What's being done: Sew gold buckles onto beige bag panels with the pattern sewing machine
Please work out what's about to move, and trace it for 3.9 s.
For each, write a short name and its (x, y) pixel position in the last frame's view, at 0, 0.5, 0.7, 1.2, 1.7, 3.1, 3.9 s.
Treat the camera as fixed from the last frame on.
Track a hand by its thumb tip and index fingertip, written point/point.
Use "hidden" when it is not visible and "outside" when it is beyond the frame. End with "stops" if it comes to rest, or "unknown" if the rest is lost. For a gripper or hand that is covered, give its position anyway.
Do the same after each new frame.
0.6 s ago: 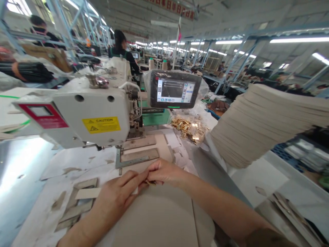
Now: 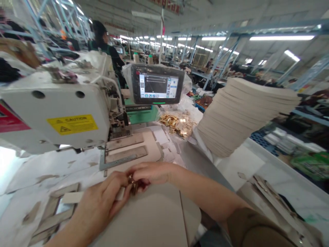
gold buckle: (133, 183) (133, 172) (140, 176) (140, 177) (124, 165) (124, 162) (132, 157)
narrow beige strap: (80, 197) (90, 193) (95, 191) (96, 192) (96, 187) (115, 169) (77, 160)
left hand: (127, 189)/(128, 187) (125, 179)/(132, 168) (127, 181)/(131, 175) (121, 185)/(130, 182) (121, 168)/(119, 168) (121, 170)/(123, 178) (86, 161)/(99, 152)
right hand: (130, 184)/(125, 187) (131, 176)/(133, 177) (133, 180)/(135, 177) (133, 180)/(130, 175) (119, 172)/(126, 178) (125, 167)/(118, 167) (130, 158)/(131, 162)

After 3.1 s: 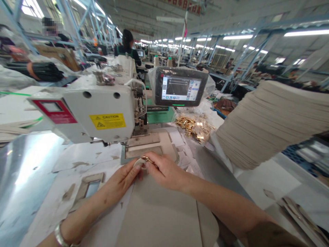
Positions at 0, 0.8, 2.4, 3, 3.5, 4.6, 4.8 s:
gold buckle: (145, 159) (151, 155) (153, 157) (163, 143) (161, 141) hidden hidden
narrow beige strap: (137, 165) (111, 153) (134, 159) (147, 148) (146, 145) stops
left hand: (142, 166)/(143, 175) (118, 154)/(126, 147) (129, 159)/(135, 154) (151, 170)/(152, 160) (151, 164)/(143, 150) (147, 160)/(146, 148) (150, 159)/(150, 147)
right hand: (146, 164)/(140, 164) (149, 156)/(150, 160) (153, 160)/(147, 158) (156, 143)/(166, 144) (152, 141)/(158, 141) (151, 143)/(158, 143) (154, 142)/(159, 144)

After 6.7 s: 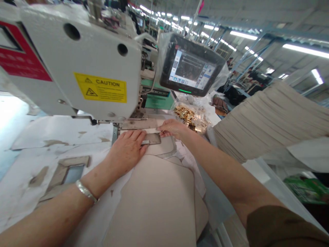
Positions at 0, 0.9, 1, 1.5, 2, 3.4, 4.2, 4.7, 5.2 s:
gold buckle: (160, 130) (161, 131) (161, 131) (160, 131) (157, 131) (145, 129) (160, 129) hidden hidden
narrow beige strap: (145, 131) (145, 132) (143, 132) (141, 132) (138, 131) (125, 128) (140, 129) hidden hidden
beige rounded bag panel: (155, 141) (155, 141) (155, 141) (153, 141) (149, 140) (133, 139) (149, 137) (184, 133) (255, 246)
beige rounded bag panel: (154, 202) (154, 202) (154, 202) (154, 202) (154, 202) (154, 202) (154, 202) (154, 202) (185, 210)
left hand: (148, 145)/(147, 133) (143, 146)/(139, 136) (138, 147)/(134, 136) (133, 146)/(128, 142) (130, 146)/(123, 144) (110, 145)/(106, 139) (155, 165)/(154, 163) (166, 173)/(164, 158) (165, 178)/(171, 182)
right hand: (156, 130)/(161, 128) (159, 132)/(161, 132) (159, 132)/(161, 133) (159, 133)/(161, 132) (156, 133)/(158, 133) (144, 129)/(145, 131) (159, 129)/(159, 129) (188, 130)/(189, 132) (254, 192)/(255, 182)

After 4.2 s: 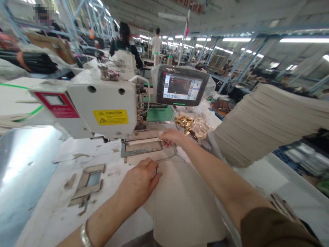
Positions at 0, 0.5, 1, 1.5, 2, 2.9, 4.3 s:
beige rounded bag panel: (151, 148) (178, 141) (253, 244) (253, 244) hidden hidden hidden
beige rounded bag panel: (185, 206) (185, 206) (189, 214) (195, 169) (156, 148) (148, 150) (152, 149)
beige rounded bag panel: hidden hidden (186, 230) (177, 209) stops
left hand: (158, 173)/(158, 171) (169, 180)/(167, 166) (168, 185)/(174, 188) (157, 183)/(159, 168) (154, 192)/(145, 171) (152, 185)/(146, 166) (149, 179)/(143, 177)
right hand: (161, 139)/(161, 140) (186, 138)/(187, 140) (262, 195)/(264, 185) (204, 155)/(202, 155) (167, 136)/(166, 137) (166, 176)/(163, 159) (172, 173)/(170, 162)

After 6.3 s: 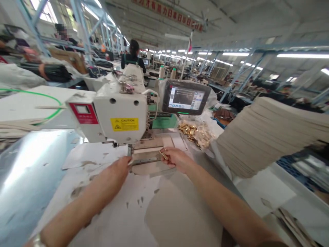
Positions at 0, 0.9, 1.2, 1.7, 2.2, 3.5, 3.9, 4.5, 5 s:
gold buckle: (164, 155) (166, 150) (167, 149) (163, 146) (164, 146) (168, 146) stops
narrow beige strap: (145, 156) (154, 151) (156, 149) (153, 149) stops
left hand: (128, 168)/(136, 165) (161, 159)/(165, 147) (159, 163)/(155, 149) (157, 163)/(151, 149) (156, 161)/(148, 149) (155, 160)/(148, 150) (156, 161)/(148, 152) (163, 161)/(161, 153) (154, 161)/(148, 154)
right hand: (163, 153)/(162, 152) (163, 153)/(162, 156) (162, 147)/(169, 149) (160, 146)/(164, 150) (162, 147)/(166, 149) (164, 145)/(166, 143) (164, 146)/(166, 144) (164, 149)/(166, 149) (164, 148)/(167, 148)

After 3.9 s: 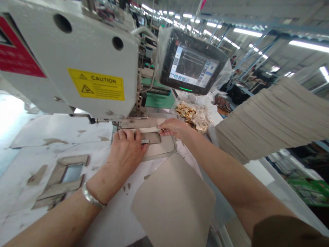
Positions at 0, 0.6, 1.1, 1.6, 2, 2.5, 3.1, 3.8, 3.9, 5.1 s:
beige rounded bag panel: (154, 139) (154, 139) (154, 139) (154, 139) (141, 141) (116, 143) (127, 138) (147, 135) (147, 135) outside
beige rounded bag panel: (174, 204) (174, 204) (174, 204) (174, 204) (174, 204) (174, 204) (174, 204) (174, 204) (174, 204) (181, 217)
gold buckle: (161, 129) (160, 130) (160, 131) (161, 131) (150, 131) (130, 132) (139, 128) (160, 128) (161, 129) hidden
narrow beige strap: (145, 130) (140, 131) (144, 131) (143, 130) (131, 131) (107, 131) (119, 127) (140, 128) (141, 128) hidden
left hand: (146, 144)/(137, 133) (155, 145)/(153, 135) (144, 144)/(137, 136) (135, 145)/(132, 138) (127, 145)/(118, 141) (104, 147)/(90, 144) (105, 146)/(103, 139) (146, 164)/(141, 165) (155, 171)/(147, 168) (161, 179)/(165, 169)
right hand: (157, 128)/(160, 126) (158, 131)/(160, 132) (157, 130)/(160, 131) (159, 131)/(160, 133) (150, 132)/(151, 134) (129, 133)/(131, 135) (138, 128)/(140, 130) (158, 127)/(160, 128) (158, 127)/(160, 128) unknown

